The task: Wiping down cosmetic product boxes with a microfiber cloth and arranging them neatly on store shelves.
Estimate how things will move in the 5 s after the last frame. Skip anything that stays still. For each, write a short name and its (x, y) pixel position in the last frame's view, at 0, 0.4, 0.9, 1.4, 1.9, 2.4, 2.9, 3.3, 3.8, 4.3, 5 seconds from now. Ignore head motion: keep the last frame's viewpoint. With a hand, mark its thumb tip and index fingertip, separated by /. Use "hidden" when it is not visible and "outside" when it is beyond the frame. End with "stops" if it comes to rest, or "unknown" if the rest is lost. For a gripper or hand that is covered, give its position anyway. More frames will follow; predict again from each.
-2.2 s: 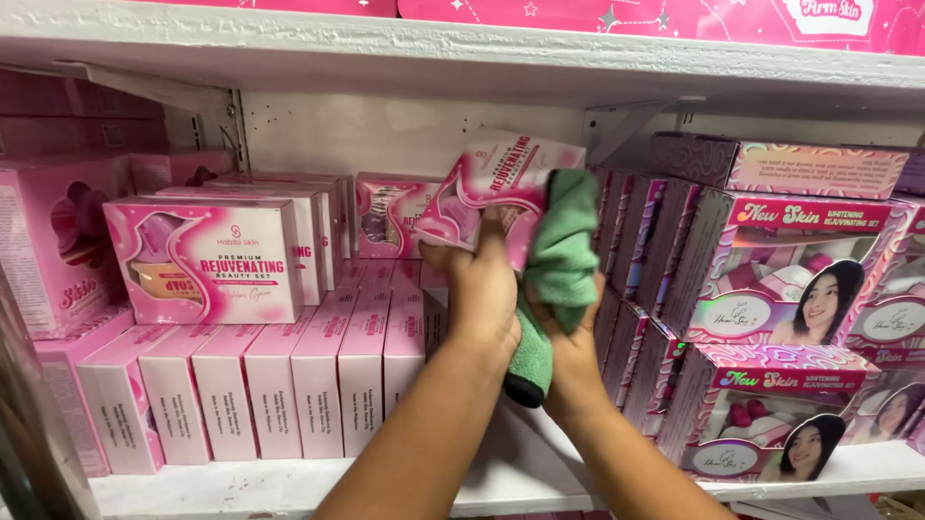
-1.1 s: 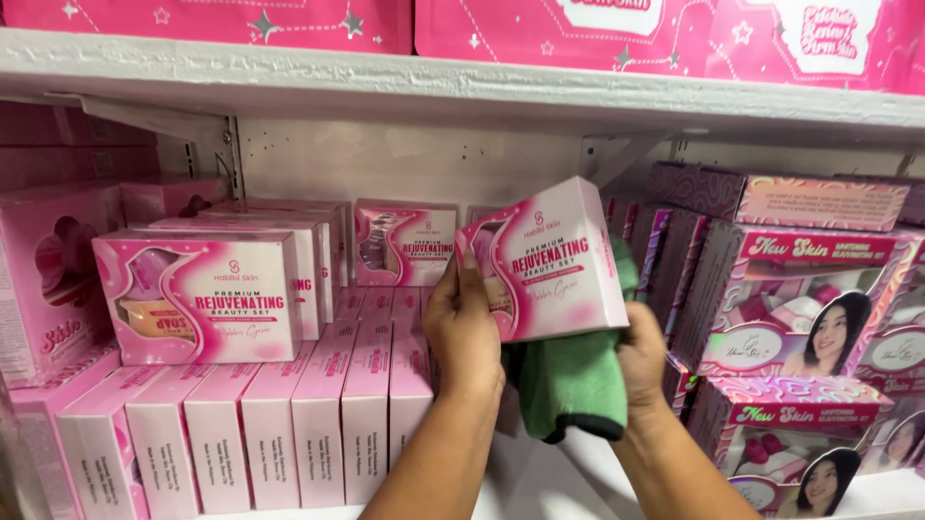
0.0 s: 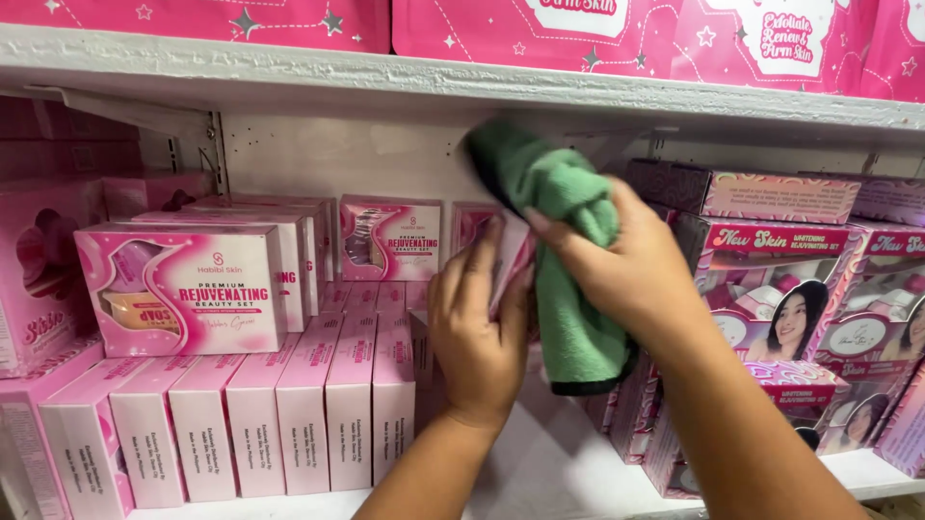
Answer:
green microfiber cloth: (571, 253) (546, 246) (534, 435) (553, 470) (547, 476) (561, 335) (557, 447) (552, 438) (547, 402) (501, 250) (528, 233)
pink Rejuvenating beauty set box: (513, 260) (486, 267) (514, 289) (522, 333) (507, 345) (494, 356) (500, 346) (511, 344) (481, 342) stops
left hand: (524, 272)/(493, 224) (497, 256)/(463, 210) (496, 259)/(471, 217) (492, 302)/(457, 263) (468, 343)/(444, 297) (459, 362)/(434, 315) (479, 362)/(439, 317) (482, 352)/(454, 312) (487, 329)/(454, 292) (378, 219)/(389, 195) (371, 217)/(374, 186)
right hand: (551, 210)/(569, 175) (532, 249)/(551, 217) (562, 449)/(541, 366) (577, 492)/(524, 427) (523, 431)/(527, 375) (592, 292)/(580, 272) (539, 393)/(522, 368) (546, 386)/(525, 363) (552, 382)/(559, 327) (519, 249)/(561, 233) (545, 238)/(589, 229)

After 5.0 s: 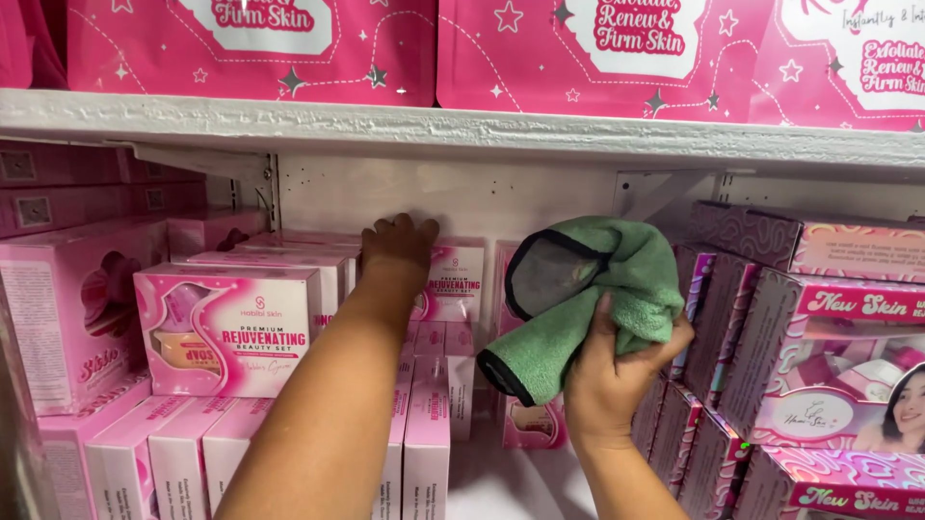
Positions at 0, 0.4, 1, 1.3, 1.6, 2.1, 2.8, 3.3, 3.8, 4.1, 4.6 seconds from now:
green microfiber cloth: (585, 296) (575, 304) (575, 306) (500, 351) (468, 366) (508, 340) (608, 298) (595, 337) (561, 338) (568, 325) (581, 406)
pink Rejuvenating beauty set box: (438, 279) (447, 279) (455, 313) (445, 340) (443, 331) (439, 317) (479, 308) (503, 290) (470, 291) (472, 298) (520, 287)
left hand: (416, 263)/(421, 232) (410, 240)/(408, 228) (462, 320)/(420, 270) (479, 351)/(448, 309) (487, 357)/(450, 324) (436, 334)/(383, 321) (407, 329)/(389, 320) (527, 333)/(430, 294) (431, 297)/(368, 218) (422, 279)/(413, 235) (450, 288)/(439, 261)
right hand: (605, 303)/(658, 294) (594, 306)/(644, 299) (608, 309)/(694, 273) (496, 368)/(513, 305) (481, 371)/(509, 311) (495, 355)/(552, 317) (599, 286)/(649, 258) (582, 333)/(599, 303) (546, 327)/(577, 276) (559, 308)/(587, 266) (572, 309)/(556, 296)

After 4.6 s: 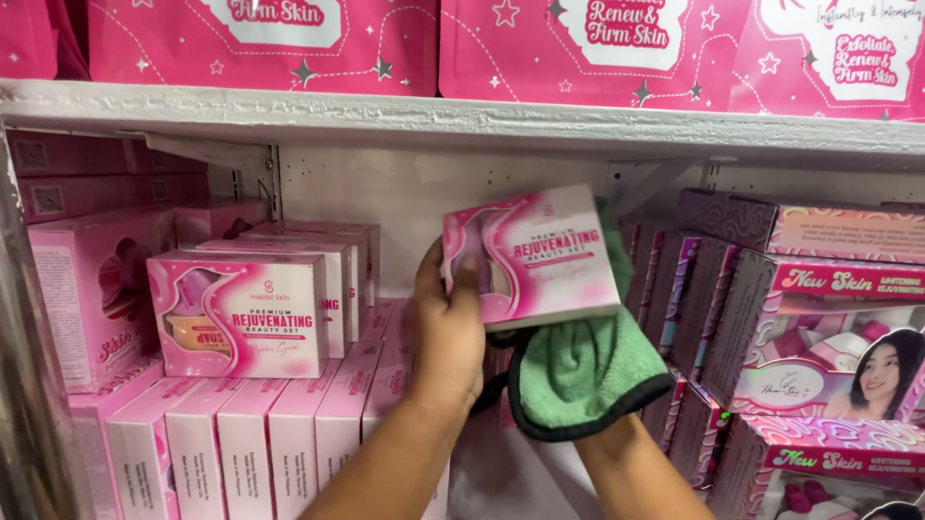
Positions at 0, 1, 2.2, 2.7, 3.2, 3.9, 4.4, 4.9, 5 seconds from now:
green microfiber cloth: (585, 361) (530, 345) (558, 420) (559, 427) (563, 422) (563, 424) (565, 426) (570, 376) (548, 374)
pink Rejuvenating beauty set box: (530, 257) (535, 237) (558, 272) (579, 281) stops
left hand: (468, 257)/(456, 234) (504, 266)/(405, 246) (480, 259)/(480, 213) (526, 261)/(524, 231) (526, 259)/(510, 216) (511, 315)/(489, 299) (494, 308)/(491, 243) (408, 379)/(415, 336) (429, 462)/(413, 377)
right hand: (578, 275)/(563, 265) (540, 309)/(508, 309) (600, 452)/(583, 392) (604, 443)/(581, 397) (607, 442)/(587, 390) (604, 433)/(594, 400) (608, 437)/(597, 399) (573, 381)/(588, 345) (555, 371)/(569, 333)

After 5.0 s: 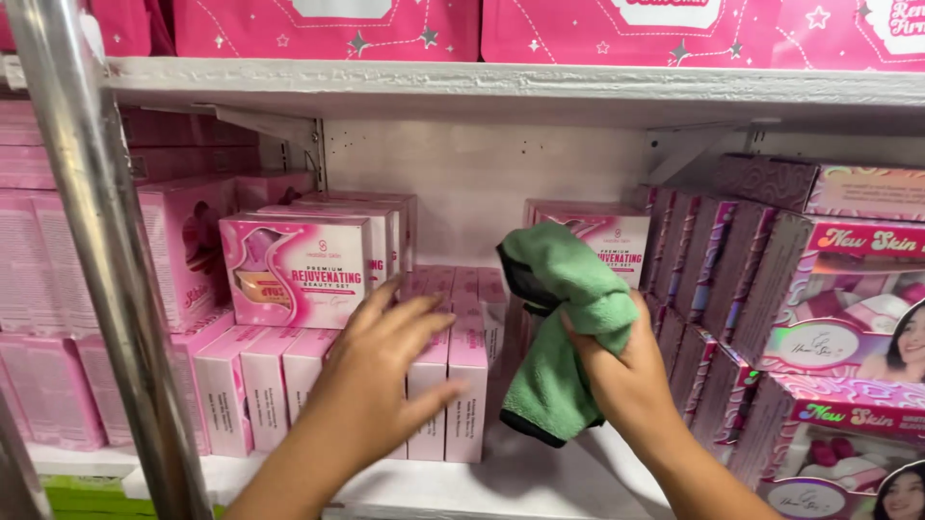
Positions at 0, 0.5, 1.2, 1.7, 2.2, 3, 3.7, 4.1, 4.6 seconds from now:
green microfiber cloth: (567, 325) (565, 346) (581, 333) (568, 286) (594, 274) (618, 256) (646, 249) (631, 252) (624, 255)
pink Rejuvenating beauty set box: (467, 376) (477, 379) (513, 346) (514, 271) (522, 265) (571, 189) (570, 230) (563, 238) (563, 216)
left hand: (460, 388)/(446, 318) (499, 412)/(467, 356) (529, 384)/(508, 337) (518, 239)/(514, 224) (475, 239)/(460, 223) (579, 209)/(540, 198) (586, 225)/(562, 166) (591, 257)/(604, 191) (548, 205)/(491, 162)
right hand: (573, 322)/(587, 290) (569, 341)/(584, 309) (585, 338)/(596, 306) (553, 298)/(579, 223) (580, 273)/(616, 216) (594, 287)/(639, 245) (624, 279)/(672, 219) (626, 270)/(672, 206) (606, 282)/(669, 225)

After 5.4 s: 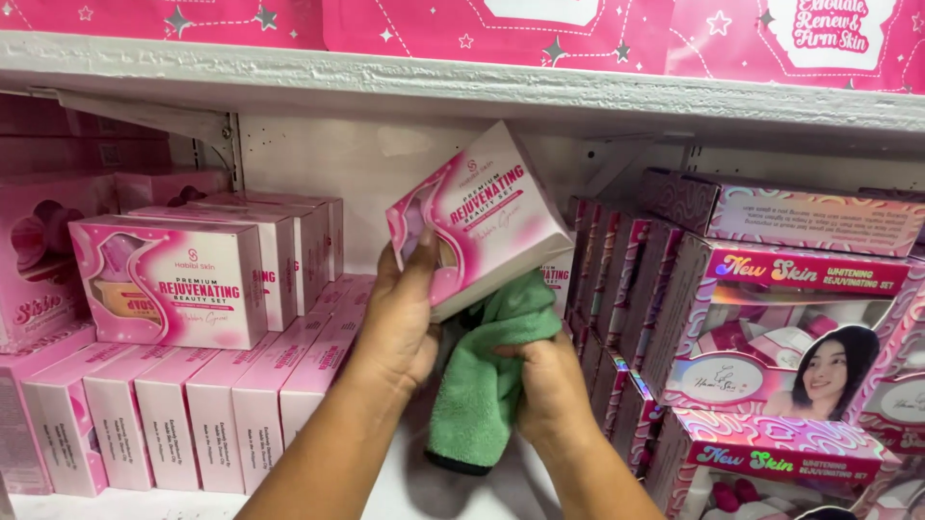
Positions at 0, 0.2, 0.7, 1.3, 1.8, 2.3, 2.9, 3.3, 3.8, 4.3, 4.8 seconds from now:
green microfiber cloth: (488, 368) (564, 297) (471, 375) (478, 344) (524, 372) (491, 383) (500, 376) (506, 375) (507, 373) (513, 368) (561, 336)
pink Rejuvenating beauty set box: (480, 220) (486, 248) (458, 248) (446, 234) (413, 238) (484, 188) (524, 212) (536, 213) (542, 210) (549, 204) (529, 203)
left hand: (427, 235)/(425, 219) (440, 247)/(451, 244) (409, 250)/(423, 235) (392, 240)/(424, 237) (374, 241)/(375, 244) (454, 187)/(415, 195) (513, 223)/(482, 198) (525, 228)/(466, 181) (528, 223)/(483, 186) (524, 244)/(491, 176) (479, 274)/(444, 194)
right hand: (503, 336)/(496, 307) (564, 298)/(576, 256) (504, 297)/(480, 287) (501, 316)/(491, 287) (529, 389)/(559, 336) (505, 413)/(539, 351) (515, 411)/(546, 348) (523, 409)/(553, 346) (525, 405)/(556, 345) (527, 398)/(556, 340) (552, 365)/(632, 322)

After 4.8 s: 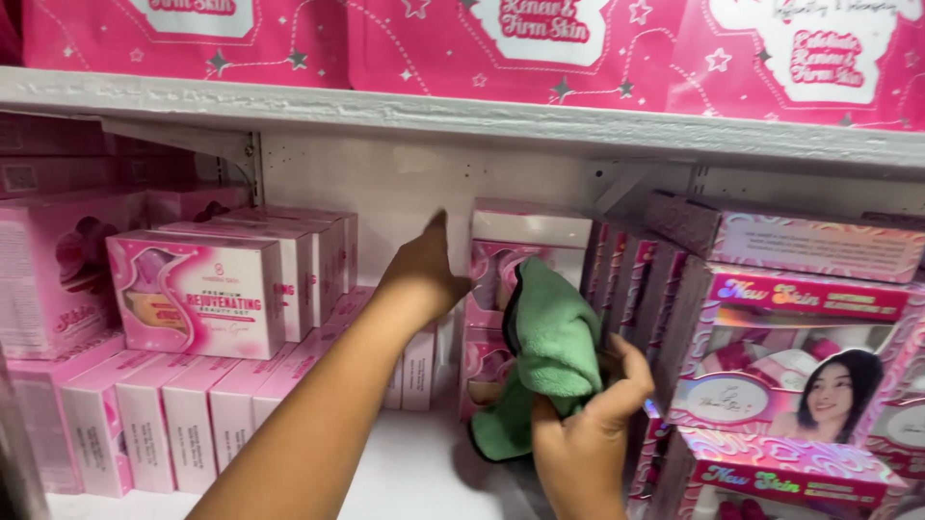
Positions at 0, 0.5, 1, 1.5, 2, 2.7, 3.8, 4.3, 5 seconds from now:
green microfiber cloth: (546, 354) (547, 346) (559, 350) (540, 358) (551, 342) (524, 256) (430, 328) (452, 334) (528, 310)
pink Rejuvenating beauty set box: (419, 364) (406, 313) (385, 324) (387, 314) (295, 333) (338, 253) (311, 258) (342, 252) (291, 297)
left hand: (469, 289)/(434, 210) (444, 364)/(428, 312) (434, 339)/(424, 319) (431, 332)/(412, 313) (375, 301)/(348, 245) (378, 267)/(381, 223) (377, 297)/(374, 265) (393, 299)/(384, 262) (323, 289)/(312, 270)
right hand: (538, 383)/(616, 340) (541, 377)/(592, 360) (550, 376)/(606, 367) (532, 388)/(587, 374) (540, 376)/(592, 350) (523, 249)/(572, 210) (409, 338)/(465, 269) (423, 341)/(444, 300) (525, 308)/(534, 270)

